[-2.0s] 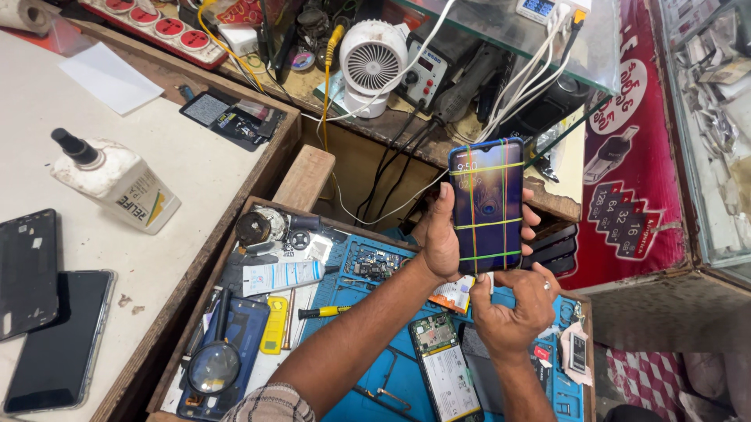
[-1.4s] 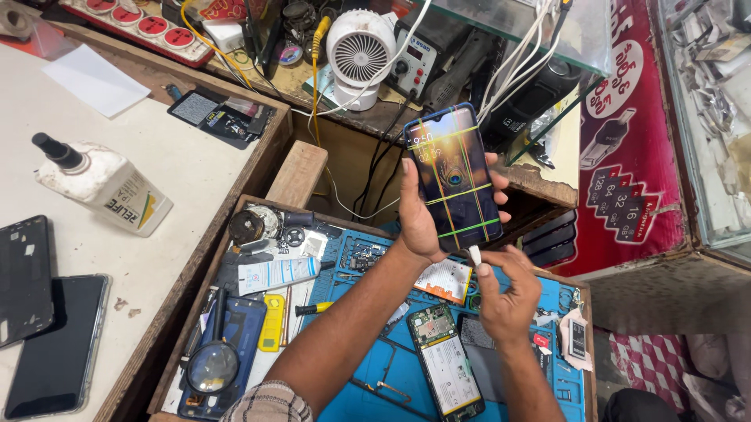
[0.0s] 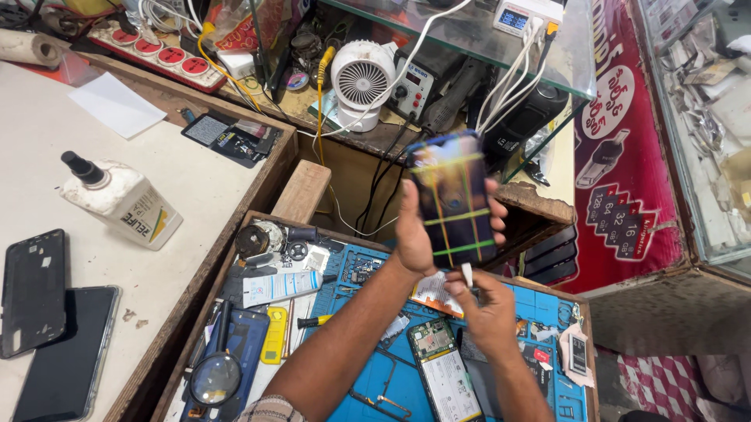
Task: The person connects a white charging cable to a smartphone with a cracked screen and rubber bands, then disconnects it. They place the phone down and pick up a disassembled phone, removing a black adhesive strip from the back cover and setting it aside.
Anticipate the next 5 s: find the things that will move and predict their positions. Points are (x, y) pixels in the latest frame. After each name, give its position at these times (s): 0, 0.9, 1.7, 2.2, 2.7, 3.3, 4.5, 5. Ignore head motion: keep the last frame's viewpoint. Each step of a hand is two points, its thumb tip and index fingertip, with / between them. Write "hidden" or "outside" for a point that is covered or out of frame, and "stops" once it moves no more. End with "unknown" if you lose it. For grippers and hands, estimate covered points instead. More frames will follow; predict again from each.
blue smartphone with rubber bands: (452, 200) (350, 177) (395, 201) (400, 205) (404, 210) (416, 213) (465, 272) (467, 279)
white charging cable: (467, 274) (399, 261) (424, 276) (427, 282) (429, 288) (433, 292) (436, 346) (435, 349)
left hand: (396, 176)/(488, 183) (263, 168)/(381, 145) (332, 189)/(435, 178) (342, 185)/(439, 188) (349, 186)/(443, 195) (365, 188)/(447, 201) (437, 239)/(492, 259) (444, 243)/(497, 270)
right hand: (451, 286)/(451, 279) (527, 261)/(528, 239) (424, 284)/(419, 283) (426, 289)/(422, 289) (422, 301)/(424, 294) (425, 304)/(425, 297) (498, 267)/(491, 257) (508, 261)/(497, 269)

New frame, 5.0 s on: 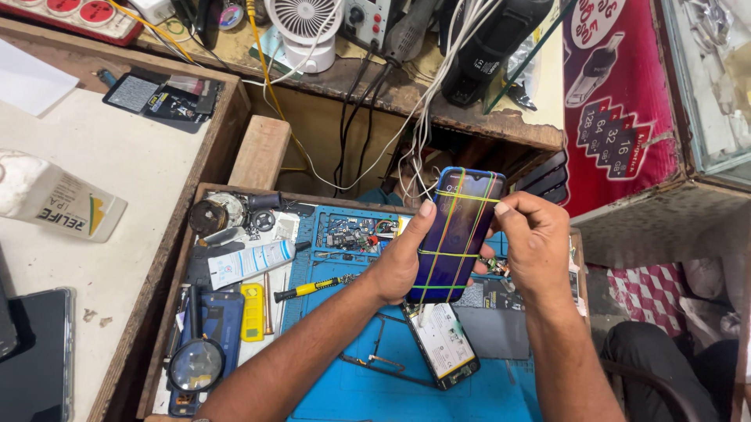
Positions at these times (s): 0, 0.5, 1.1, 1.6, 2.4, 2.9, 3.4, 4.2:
blue smartphone with rubber bands: (455, 236) (444, 232) (445, 233) (440, 235) (430, 225) (360, 203) (335, 206) (347, 209)
white charging cable: (427, 314) (431, 316) (428, 317) (426, 315) (432, 310) (414, 274) (397, 277) (398, 282)
left hand: (426, 200)/(488, 221) (407, 183)/(482, 216) (409, 187)/(481, 220) (403, 193)/(478, 224) (384, 189)/(464, 208) (292, 189)/(384, 162) (266, 210)/(363, 169) (282, 214)/(381, 180)
right hand: (500, 209)/(489, 219) (486, 229)/(478, 213) (493, 231)/(481, 212) (489, 239)/(479, 217) (484, 241)/(476, 218) (416, 292)/(427, 280) (397, 289)/(406, 288) (394, 291)/(402, 291)

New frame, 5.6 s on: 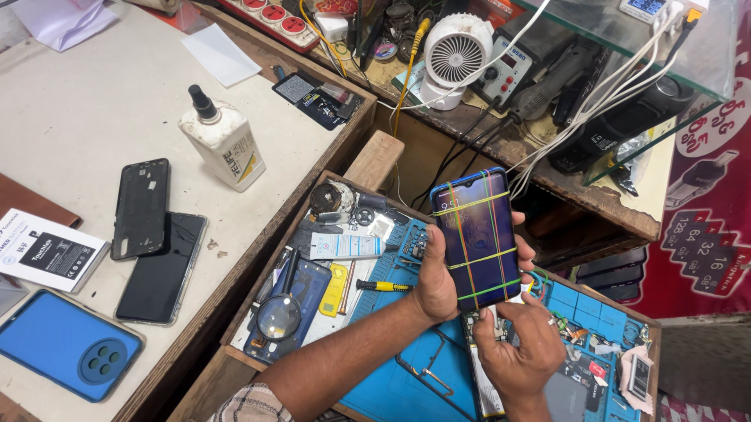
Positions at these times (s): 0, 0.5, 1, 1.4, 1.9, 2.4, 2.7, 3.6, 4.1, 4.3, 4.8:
blue smartphone with rubber bands: (476, 239) (470, 229) (453, 240) (467, 291) (421, 322) (406, 314) (406, 314) (413, 338) (411, 337) (409, 339) (435, 341)
white charging cable: (492, 314) (519, 303) hidden hidden hidden hidden hidden hidden hidden hidden hidden
left hand: (423, 228)/(514, 221) (416, 216)/(508, 208) (453, 220)/(462, 208) (455, 292)/(453, 255) (383, 309)/(430, 290) (363, 299)/(407, 277) (361, 297)/(408, 279) (422, 346)/(426, 277) (422, 344)/(422, 276) (422, 343)/(421, 277) (439, 344)/(417, 273)
right hand: (484, 305)/(495, 306) (521, 298)/(530, 298) (582, 268)/(612, 244) (485, 343)/(476, 315) (457, 389)/(439, 362) (399, 411)/(403, 386) (393, 414)/(399, 386) (397, 412)/(402, 395) (394, 408)/(401, 392) (393, 411)/(400, 393) (414, 394)/(415, 373)

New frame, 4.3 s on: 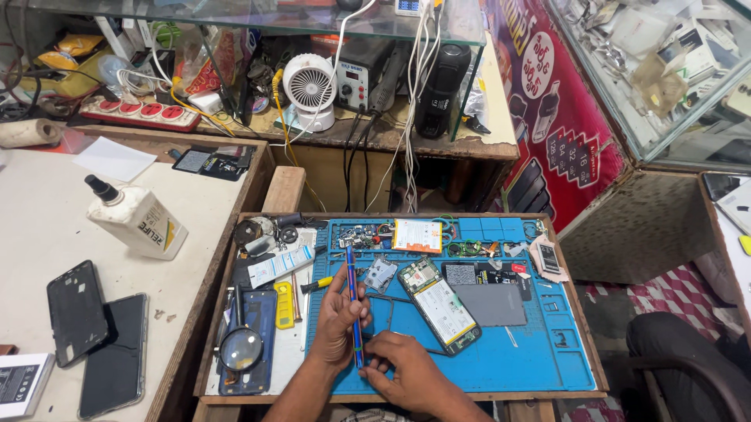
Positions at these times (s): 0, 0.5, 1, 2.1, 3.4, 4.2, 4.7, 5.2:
blue smartphone with rubber bands: (354, 309) (374, 302) (373, 295) (299, 279) outside outside outside outside
left hand: (359, 304)/(351, 261) (372, 298)/(340, 255) (368, 292)/(344, 259) (288, 270)/(256, 240) outside outside outside (39, 331)/outside
right hand: (362, 373)/(364, 357) (379, 354)/(375, 339) (390, 345)/(394, 303) (400, 348)/(403, 300) (395, 349)/(390, 326) (397, 346)/(392, 326) (393, 349)/(388, 326) (391, 343)/(384, 322)

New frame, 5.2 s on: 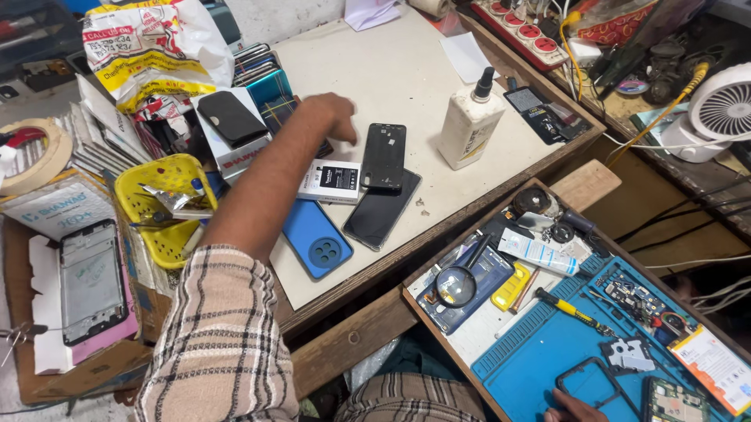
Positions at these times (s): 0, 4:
left hand: (360, 151)/(349, 121) (372, 79)/(358, 41)
right hand: (540, 398)/(549, 375) (531, 395)/(524, 378)

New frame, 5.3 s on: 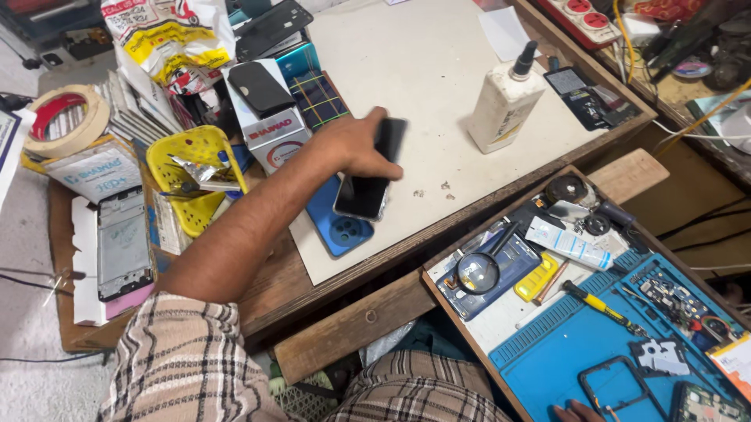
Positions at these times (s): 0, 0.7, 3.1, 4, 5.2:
black phone in clear case: (370, 170) (330, 200) hidden hidden (376, 218)
disassembled phone with exposed battery: (706, 407) (706, 407) (706, 407) (706, 407) outside
left hand: (395, 178)/(377, 112) (354, 181)/(312, 164) (465, 195)/(481, 127) (578, 409)/(616, 377) (596, 418)/(619, 395)
right hand: (553, 402)/(542, 388) (522, 418)/(533, 398) outside/(551, 412) outside/(561, 419) outside

